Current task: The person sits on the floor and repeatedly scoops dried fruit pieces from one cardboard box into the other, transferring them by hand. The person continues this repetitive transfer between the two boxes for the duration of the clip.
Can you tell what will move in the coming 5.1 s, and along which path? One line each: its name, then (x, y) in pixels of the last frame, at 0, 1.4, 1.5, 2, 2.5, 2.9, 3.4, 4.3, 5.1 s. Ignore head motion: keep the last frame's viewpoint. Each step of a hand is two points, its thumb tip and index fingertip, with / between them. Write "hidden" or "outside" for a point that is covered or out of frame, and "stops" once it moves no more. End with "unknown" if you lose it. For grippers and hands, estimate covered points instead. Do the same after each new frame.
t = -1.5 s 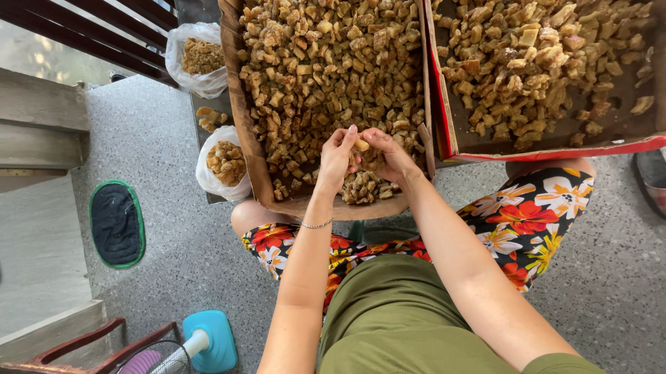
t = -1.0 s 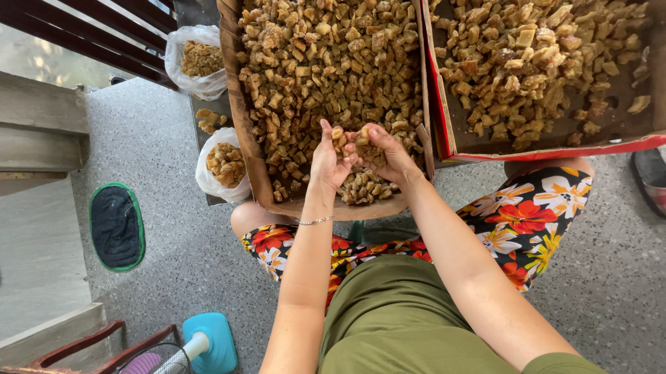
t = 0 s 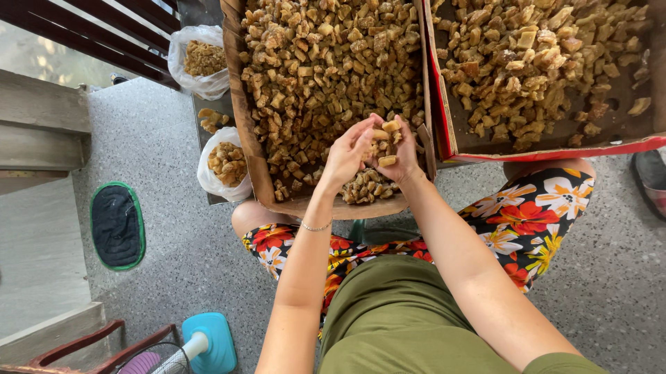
handful of dried fruit pieces: (384, 143) (386, 140) (384, 139) (382, 141) (386, 142) (390, 140) (511, 27) hidden hidden
handful of dried fruit pieces: hidden hidden hidden hidden hidden hidden hidden (365, 151) (388, 149)
left hand: (364, 130)/(373, 123) (358, 133)/(354, 115) (350, 130)/(352, 116) (343, 125)/(353, 122) (373, 147)/(369, 120) (388, 192)/(364, 155) (393, 194)/(376, 165) (358, 139)/(366, 131) (374, 121)/(384, 114)
right hand: (399, 116)/(372, 117) (403, 117)/(376, 113) (403, 118)/(376, 115) (399, 118)/(373, 115) (401, 117)/(376, 115) (404, 114)/(382, 115) outside (405, 124)/(381, 123) (412, 119)/(379, 124)

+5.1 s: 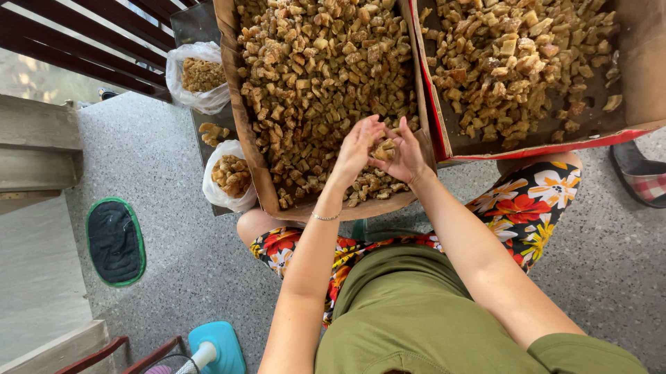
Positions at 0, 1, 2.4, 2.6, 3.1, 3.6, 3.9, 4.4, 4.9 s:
handful of dried fruit pieces: (384, 149) (394, 141) (385, 141) (388, 142) (388, 141) (387, 142) (385, 141) (386, 143) (409, 137)
left hand: (369, 121)/(378, 114) (351, 177)/(350, 165) (359, 141)/(363, 131) (367, 136)/(370, 127) (344, 132)/(363, 127) (376, 144)/(363, 119) (357, 139)/(350, 125) (369, 145)/(364, 124) (350, 174)/(341, 158)
right hand: (405, 118)/(373, 125) (410, 116)/(387, 115) (400, 117)/(376, 121) (405, 118)/(376, 124) (407, 115)/(375, 121) (405, 117)/(372, 122) (408, 116)/(375, 119) (404, 118)/(377, 122) (422, 109)/(406, 122)

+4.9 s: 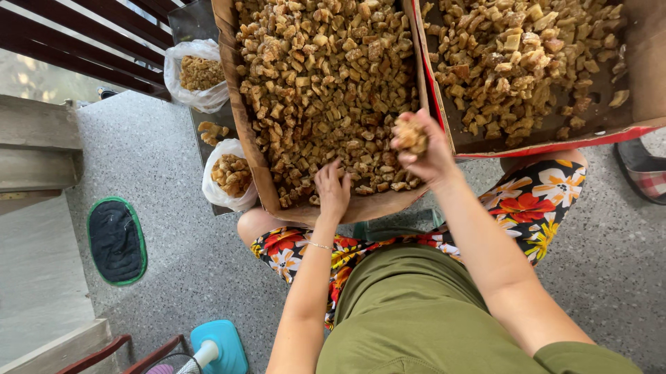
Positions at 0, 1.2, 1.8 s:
left hand: (350, 173)/(341, 157) (299, 150)/(271, 132) (321, 155)/(310, 137)
right hand: (423, 107)/(407, 120) (391, 150)/(383, 132) (371, 156)/(367, 151)

